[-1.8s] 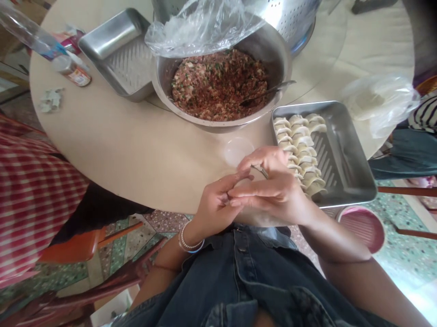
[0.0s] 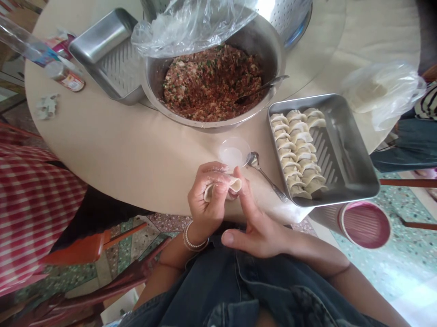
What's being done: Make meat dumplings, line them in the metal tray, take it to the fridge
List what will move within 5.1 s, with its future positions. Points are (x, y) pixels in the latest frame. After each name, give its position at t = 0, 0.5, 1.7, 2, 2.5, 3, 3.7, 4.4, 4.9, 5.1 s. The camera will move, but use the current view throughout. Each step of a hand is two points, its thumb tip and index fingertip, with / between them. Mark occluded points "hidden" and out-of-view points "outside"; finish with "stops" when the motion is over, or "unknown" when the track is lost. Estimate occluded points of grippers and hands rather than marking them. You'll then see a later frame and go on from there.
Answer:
folded meat dumpling: (223, 187) (238, 187) (242, 209) (250, 201) (333, 134) (320, 128) (320, 132) stops
left hand: (222, 183)/(230, 182) (226, 193)/(229, 165) (238, 187)/(266, 191) (242, 184)/(263, 187) (214, 186)/(226, 177) (220, 189)/(220, 180) (221, 182)/(221, 178) (219, 182)/(221, 178) (222, 178)/(221, 174) (223, 185)/(224, 184)
right hand: (220, 242)/(241, 170) (243, 197)/(240, 178) (247, 212)/(242, 205) (246, 212)/(235, 210) (328, 130)/(319, 130) (319, 126)/(316, 126) (233, 184)/(229, 175) (231, 183)/(225, 170) (230, 181)/(225, 170) (234, 182)/(227, 173)

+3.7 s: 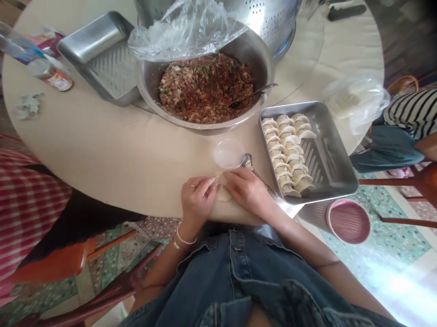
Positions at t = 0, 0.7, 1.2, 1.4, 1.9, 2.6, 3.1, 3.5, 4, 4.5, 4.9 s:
round dumpling wrapper: (223, 186) (223, 186) (220, 186) (222, 185) (228, 201) (222, 202) (211, 193) (207, 188) (206, 188) stops
long metal filling spoon: (254, 94) (254, 94) (254, 94) (254, 94) (254, 94) (254, 94) (254, 94) (249, 72) (251, 72) (255, 82) (257, 77)
left hand: (216, 183)/(216, 179) (214, 183)/(216, 179) (217, 179)/(216, 176) (218, 186)/(219, 185) (234, 215)/(233, 187) (211, 199)/(222, 205) (201, 194)/(214, 184) (195, 180)/(204, 180) (194, 181)/(206, 179) stops
right hand: (228, 184)/(224, 176) (226, 183)/(220, 171) (225, 182)/(220, 171) (229, 182)/(222, 174) (238, 209)/(231, 205) (243, 216)/(232, 215) (263, 98)/(266, 87) (240, 51)/(245, 70) (252, 39)/(265, 64) (259, 43)/(261, 70) (284, 36)/(277, 50)

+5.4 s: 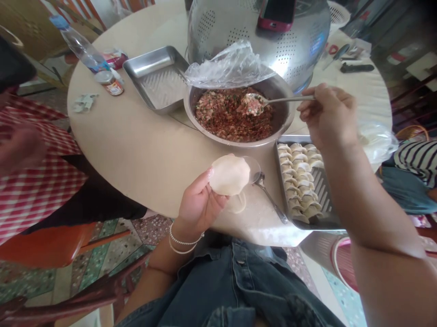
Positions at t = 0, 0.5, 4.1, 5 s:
round dumpling wrapper: (229, 175) (237, 177) (226, 185) (198, 187)
long metal filling spoon: (281, 100) (280, 110) hidden (245, 226)
left hand: (212, 167)/(228, 156) (218, 168)/(238, 158) (210, 177)/(223, 177) (184, 184)/(199, 177)
right hand: (317, 85)/(305, 94) (314, 104)/(307, 108) unknown

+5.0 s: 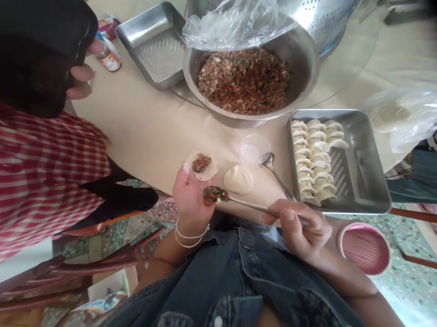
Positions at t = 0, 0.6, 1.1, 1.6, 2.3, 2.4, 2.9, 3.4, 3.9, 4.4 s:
round dumpling wrapper: (201, 166) (218, 167) (244, 176) (215, 164) (231, 162) (233, 165) (221, 165) (232, 172) (232, 171) (226, 167)
long metal filling spoon: (250, 205) (366, 85) (279, 102) (283, 101) stops
left hand: (186, 163)/(202, 155) (195, 161)/(214, 153) (225, 164)/(249, 159) (197, 157)/(214, 147) (213, 154)/(233, 145) (215, 154)/(237, 147) (203, 157)/(221, 146) (217, 160)/(236, 153) (218, 160)/(237, 153) (212, 158)/(230, 152)
right hand: (278, 211)/(270, 209) (409, 128)/(376, 113) (294, 101)/(286, 97) (242, 168)/(250, 156) (243, 209)/(240, 172) (248, 201)/(246, 163) (244, 156)/(250, 157) (243, 182)/(234, 156) (251, 186)/(235, 161) (252, 186)/(238, 156)

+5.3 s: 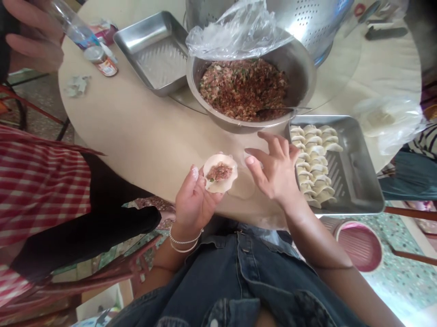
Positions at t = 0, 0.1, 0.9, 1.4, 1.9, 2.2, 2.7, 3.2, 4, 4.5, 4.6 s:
round dumpling wrapper: (220, 173) (225, 174) (226, 172) (228, 176) (225, 172) (226, 170) (234, 175) (240, 180) (249, 188) (258, 175) (260, 176)
left hand: (197, 164)/(224, 155) (202, 164)/(230, 158) (194, 161)/(230, 153) (196, 159)/(233, 156) (195, 160)/(225, 150) (200, 159)/(227, 149) (208, 160)/(237, 155) (216, 163)/(249, 164) (237, 179)/(260, 170) (240, 185)/(258, 158) (241, 185)/(259, 158)
right hand: (243, 163)/(244, 156) (240, 179)/(234, 156) (227, 223)/(216, 187) (245, 216)/(235, 190) (249, 158)/(252, 162) (253, 193)/(242, 173) (250, 214)/(238, 191) (246, 197)/(243, 196) (251, 188)/(251, 180) (262, 177)/(264, 170) (260, 180)/(264, 173)

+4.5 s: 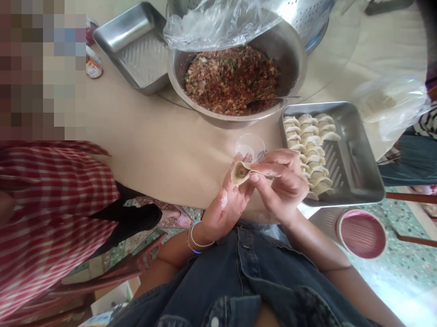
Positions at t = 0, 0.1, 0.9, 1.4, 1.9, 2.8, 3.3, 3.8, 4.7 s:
round dumpling wrapper: (246, 173) (247, 174) (245, 177) (252, 182) (253, 182) (255, 173) (253, 176) (253, 174) (255, 178)
left hand: (226, 185)/(246, 155) (226, 185)/(247, 155) (230, 180)/(243, 160) (240, 180)/(255, 166) (241, 180)/(253, 166) (257, 202)/(251, 158) (258, 201)/(253, 158) (254, 200)/(247, 157) (251, 194)/(250, 161)
right hand: (251, 175)/(251, 168) (249, 178)/(252, 170) (244, 177)/(243, 174) (249, 187)/(250, 185) (249, 187)/(248, 184) (253, 179)/(259, 167) (253, 179)/(252, 173) (252, 179)/(252, 172) (250, 182)/(253, 173)

